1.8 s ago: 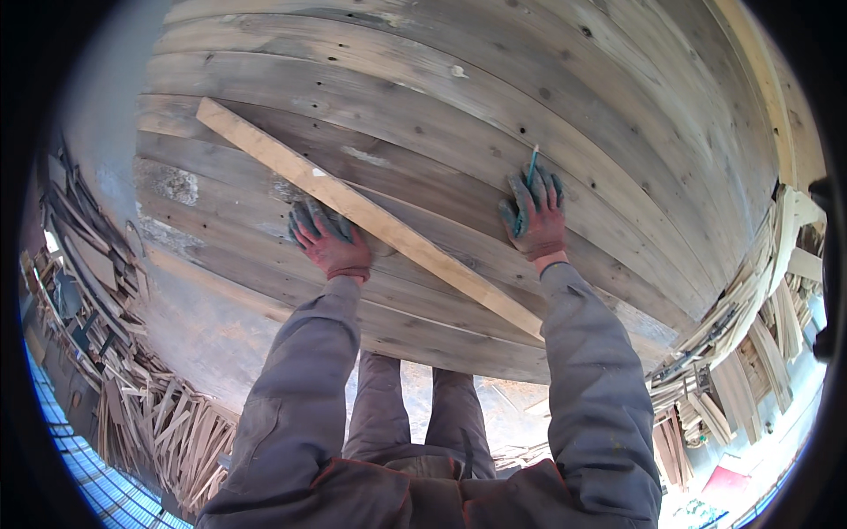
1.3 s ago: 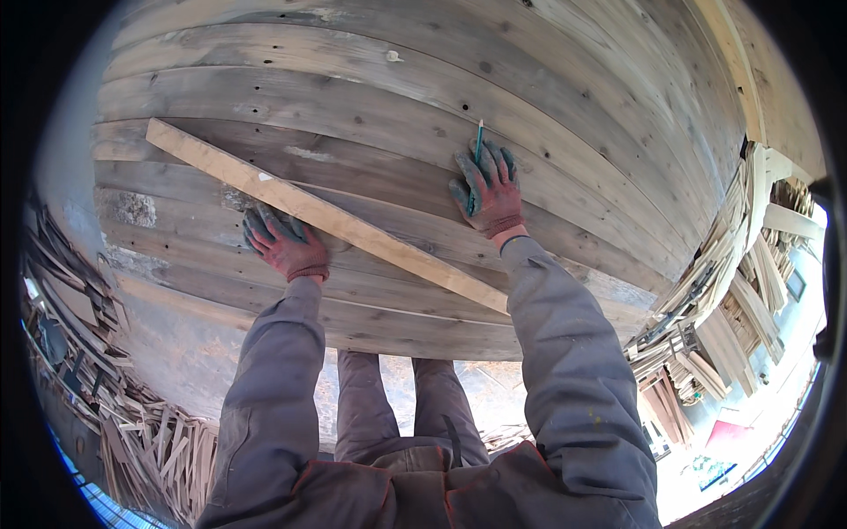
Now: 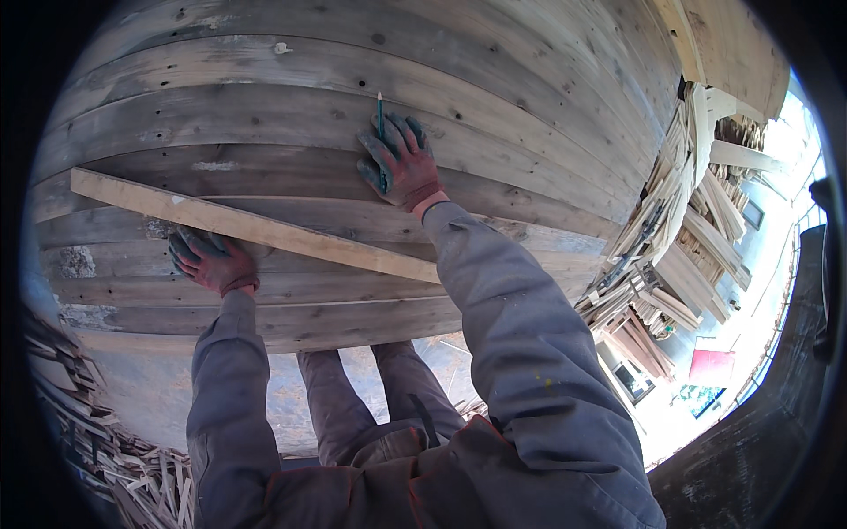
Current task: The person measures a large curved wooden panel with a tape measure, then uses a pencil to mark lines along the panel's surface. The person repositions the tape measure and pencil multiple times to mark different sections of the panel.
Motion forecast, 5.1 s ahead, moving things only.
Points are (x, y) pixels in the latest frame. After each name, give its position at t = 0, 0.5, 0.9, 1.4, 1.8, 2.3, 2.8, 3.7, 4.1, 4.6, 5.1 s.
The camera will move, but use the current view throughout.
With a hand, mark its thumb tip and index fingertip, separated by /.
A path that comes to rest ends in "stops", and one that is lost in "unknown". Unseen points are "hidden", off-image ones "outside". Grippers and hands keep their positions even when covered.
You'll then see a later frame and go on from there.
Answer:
green pencil: (381, 136) (383, 137) (386, 140) (430, 401) (385, 413) hidden hidden hidden hidden hidden hidden
left hand: (225, 230)/(183, 235) (225, 228)/(184, 233) (224, 221)/(183, 223) (195, 305)/(172, 286) (198, 406)/(188, 398) (140, 415)/(135, 405) (80, 402)/(82, 398) unknown
right hand: (365, 165)/(364, 135) (365, 163)/(365, 134) (370, 169)/(372, 137) (414, 402)/(429, 388) (370, 415)/(383, 402) (306, 436)/(319, 425) (203, 435)/(216, 427) (40, 340)/(51, 331) (50, 345)/(58, 346) unknown

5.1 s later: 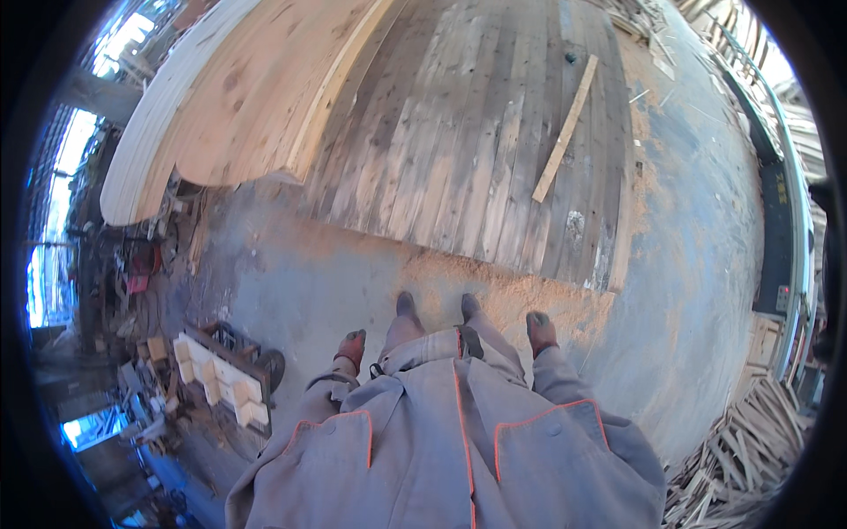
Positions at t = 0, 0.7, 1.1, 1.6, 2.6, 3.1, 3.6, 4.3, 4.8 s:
left hand: (364, 329)/(361, 332) (352, 271)/(348, 275) (366, 264)/(362, 264) (367, 280)/(362, 282) (374, 289)/(369, 293) stops
right hand: (529, 316)/(532, 316) (483, 386)/(487, 388) (507, 366)/(511, 367) (513, 359)/(517, 361) (509, 366)/(513, 368) (511, 365)/(514, 367) (513, 358)/(517, 359) (512, 360)/(516, 362) (509, 366)/(513, 368)

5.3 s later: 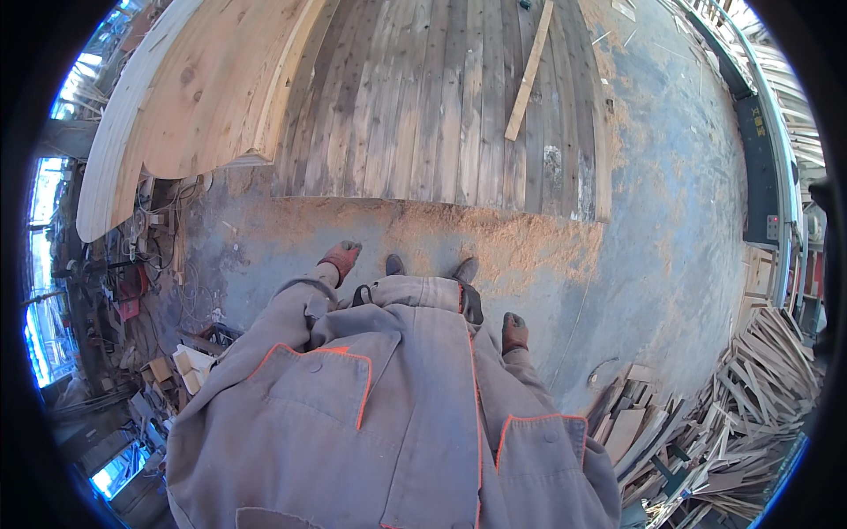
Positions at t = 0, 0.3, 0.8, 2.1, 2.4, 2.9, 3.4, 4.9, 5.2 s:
left hand: (360, 248)/(356, 250) (362, 247)/(356, 250) (363, 248)/(357, 253) (382, 253)/(379, 247) (389, 231)/(391, 225) (383, 210)/(376, 210) (391, 222)/(381, 224) (411, 245)/(403, 236) (410, 245)/(402, 241)
right hand: (506, 313)/(508, 315) (505, 314)/(508, 316) (508, 305)/(511, 308) (545, 293)/(547, 295) (542, 299)/(543, 301) (526, 286)/(527, 288) (528, 290)/(530, 293) (542, 309)/(543, 311) (541, 308)/(543, 309)

